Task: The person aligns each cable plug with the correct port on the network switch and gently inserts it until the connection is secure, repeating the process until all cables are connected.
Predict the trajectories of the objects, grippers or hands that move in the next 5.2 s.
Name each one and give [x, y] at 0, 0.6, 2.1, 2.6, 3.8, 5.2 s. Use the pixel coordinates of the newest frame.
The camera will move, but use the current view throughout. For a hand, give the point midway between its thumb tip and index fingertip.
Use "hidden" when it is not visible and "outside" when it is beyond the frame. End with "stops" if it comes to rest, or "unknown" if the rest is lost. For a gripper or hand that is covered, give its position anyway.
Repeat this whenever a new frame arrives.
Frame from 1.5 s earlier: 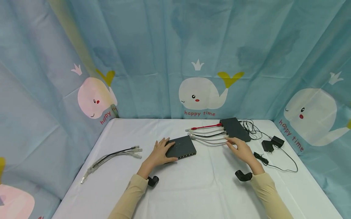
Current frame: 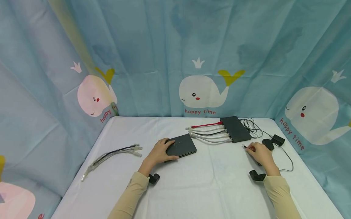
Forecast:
right hand: [245, 151] [233, 149] [204, 157] [199, 158] [193, 157] [192, 155]

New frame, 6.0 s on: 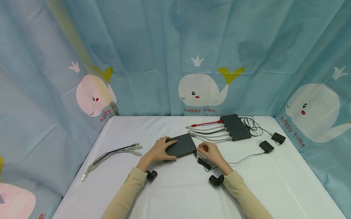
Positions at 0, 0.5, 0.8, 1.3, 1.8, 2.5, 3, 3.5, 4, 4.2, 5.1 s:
left hand: [173, 150] [175, 151] [178, 152] [178, 153] [178, 152] [178, 150] [165, 148] [141, 142] [130, 144] stops
right hand: [195, 149] [195, 142] [192, 142] [192, 143] [195, 145] [198, 151] stops

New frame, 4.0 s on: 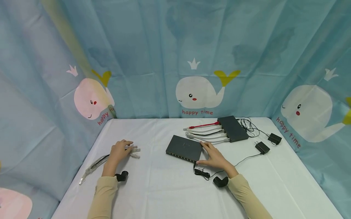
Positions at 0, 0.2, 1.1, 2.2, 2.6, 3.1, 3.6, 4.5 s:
black ethernet cable: [107, 156] [107, 155] [104, 157] [119, 164] [129, 165] [138, 171] [141, 174] [166, 179]
left hand: [128, 146] [128, 148] [126, 146] [144, 148] [150, 151] [161, 156] [168, 158] [181, 163]

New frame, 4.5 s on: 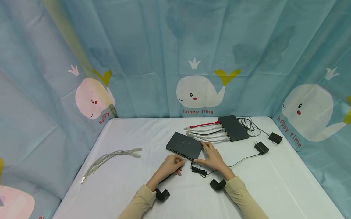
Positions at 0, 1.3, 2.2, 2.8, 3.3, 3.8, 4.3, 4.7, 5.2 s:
left hand: [182, 163] [184, 161] [183, 162] [174, 160] [161, 156] [145, 154] [134, 154] [132, 155] [134, 149]

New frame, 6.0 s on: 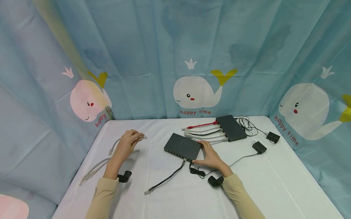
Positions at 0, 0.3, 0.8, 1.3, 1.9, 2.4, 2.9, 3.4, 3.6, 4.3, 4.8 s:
gray ethernet cable: [117, 141] [119, 143] [128, 153] [140, 162] [153, 167] [159, 171] [163, 173] stops
left hand: [138, 139] [142, 138] [150, 145] [160, 151] [168, 157] [171, 161] [174, 160] stops

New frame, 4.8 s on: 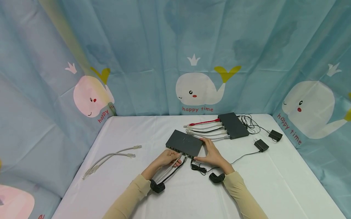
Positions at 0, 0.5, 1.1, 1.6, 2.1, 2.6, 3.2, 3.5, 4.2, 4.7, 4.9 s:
left hand: [178, 158] [178, 158] [178, 157] [178, 157] [178, 157] [178, 157] [171, 157] [165, 157] [149, 154] [134, 155] [131, 158]

